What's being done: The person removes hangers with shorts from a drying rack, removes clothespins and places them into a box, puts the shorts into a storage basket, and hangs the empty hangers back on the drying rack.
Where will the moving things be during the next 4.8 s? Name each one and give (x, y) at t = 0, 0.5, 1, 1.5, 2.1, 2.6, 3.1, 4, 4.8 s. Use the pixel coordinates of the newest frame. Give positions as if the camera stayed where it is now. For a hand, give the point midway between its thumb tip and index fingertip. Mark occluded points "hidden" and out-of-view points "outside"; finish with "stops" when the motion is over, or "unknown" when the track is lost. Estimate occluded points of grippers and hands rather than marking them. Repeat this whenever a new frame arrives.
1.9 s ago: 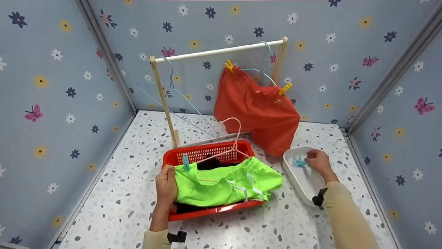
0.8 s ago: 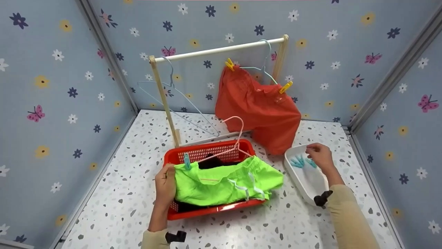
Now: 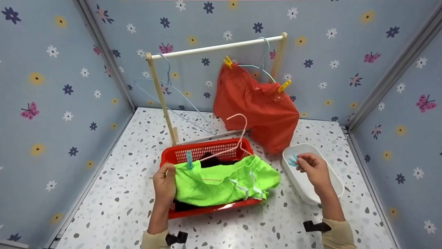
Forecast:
neon green shorts: (222, 183) (229, 184) (230, 186) (229, 191) (230, 191) (232, 190) (234, 188) (238, 187) (241, 186)
pink wire hanger: (234, 150) (243, 153) (259, 156) (266, 163) (272, 167) (271, 166) (268, 163) (266, 162) (263, 161)
teal clothespin: (189, 160) (199, 163) (216, 163) (225, 170) (230, 177) (237, 174) (249, 176) (288, 174) (309, 172)
left hand: (171, 164) (181, 166) (197, 167) (206, 173) (211, 178) (210, 176) (209, 173) (208, 171) (206, 172)
right hand: (293, 154) (279, 152) (242, 158) (224, 169) (227, 172) (238, 170) (248, 172) (283, 169) (301, 169)

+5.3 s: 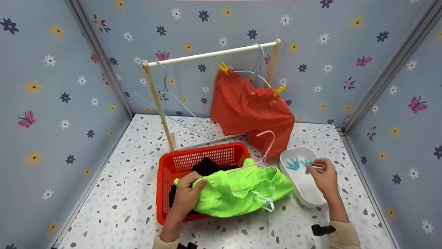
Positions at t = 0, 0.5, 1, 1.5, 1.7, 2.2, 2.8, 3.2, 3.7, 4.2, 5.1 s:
neon green shorts: (238, 192) (238, 192) (237, 192) (237, 193) (237, 192) (236, 192) (237, 192) (236, 192) (232, 192) (231, 192) (228, 195)
pink wire hanger: (257, 164) (253, 163) (250, 163) (250, 163) (250, 163) (250, 162) (249, 162) (249, 162) (246, 163) (245, 162) (234, 164)
left hand: (202, 178) (199, 177) (197, 177) (195, 180) (196, 179) (196, 179) (195, 178) (194, 178) (193, 179) (191, 180) (196, 181)
right hand: (305, 159) (301, 155) (299, 155) (298, 158) (298, 159) (298, 159) (292, 149) (280, 160) (271, 173) (268, 171) (257, 168)

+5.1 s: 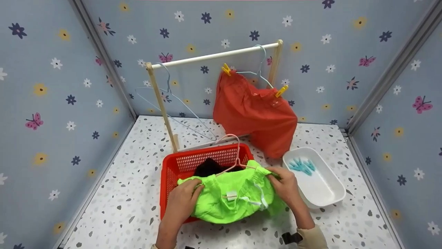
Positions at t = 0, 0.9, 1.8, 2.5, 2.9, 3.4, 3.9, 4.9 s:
neon green shorts: (231, 196) (218, 192) (221, 185) (220, 186) (218, 185) (212, 183) (207, 176) (218, 184)
pink wire hanger: (237, 165) (211, 164) (201, 160) (197, 159) (193, 154) (197, 150) (201, 138) (230, 151)
left hand: (199, 181) (193, 173) (181, 168) (177, 166) (173, 163) (175, 159) (177, 149) (208, 156)
right hand: (260, 168) (237, 161) (262, 157) (268, 162) (264, 159) (242, 153) (233, 143) (281, 157)

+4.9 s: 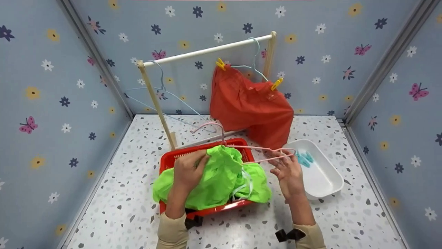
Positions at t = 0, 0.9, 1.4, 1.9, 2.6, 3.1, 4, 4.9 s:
pink wire hanger: (227, 147) (244, 157) (248, 157) (256, 157) (266, 157) (271, 154) (281, 144) (267, 132)
left hand: (204, 153) (219, 158) (215, 160) (210, 161) (201, 157) (194, 160) (191, 158) (151, 117)
right hand: (278, 150) (283, 171) (290, 171) (298, 173) (309, 175) (313, 176) (320, 174) (303, 168)

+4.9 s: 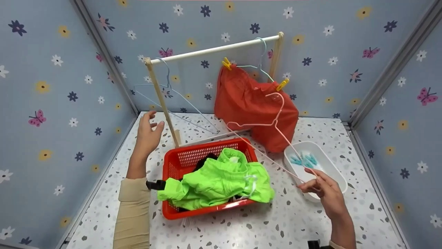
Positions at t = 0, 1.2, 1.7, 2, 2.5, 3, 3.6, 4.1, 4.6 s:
pink wire hanger: (271, 131) (241, 112) (226, 100) (217, 89) (205, 89) (201, 85) (193, 93) (188, 93) (188, 93)
left hand: (156, 114) (158, 96) stops
right hand: (306, 169) (274, 148) (261, 135) (251, 124) (235, 118) (228, 114) (222, 125) (228, 133) (231, 143)

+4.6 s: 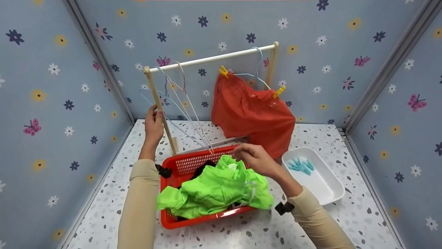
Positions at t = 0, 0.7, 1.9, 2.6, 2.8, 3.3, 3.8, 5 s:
left hand: (156, 104) (150, 139) (161, 196) (167, 192) (172, 189) (180, 193) (178, 193) (165, 186)
right hand: (230, 151) (252, 164) (266, 180) (264, 178) (258, 169) (234, 175) (240, 184) (256, 179)

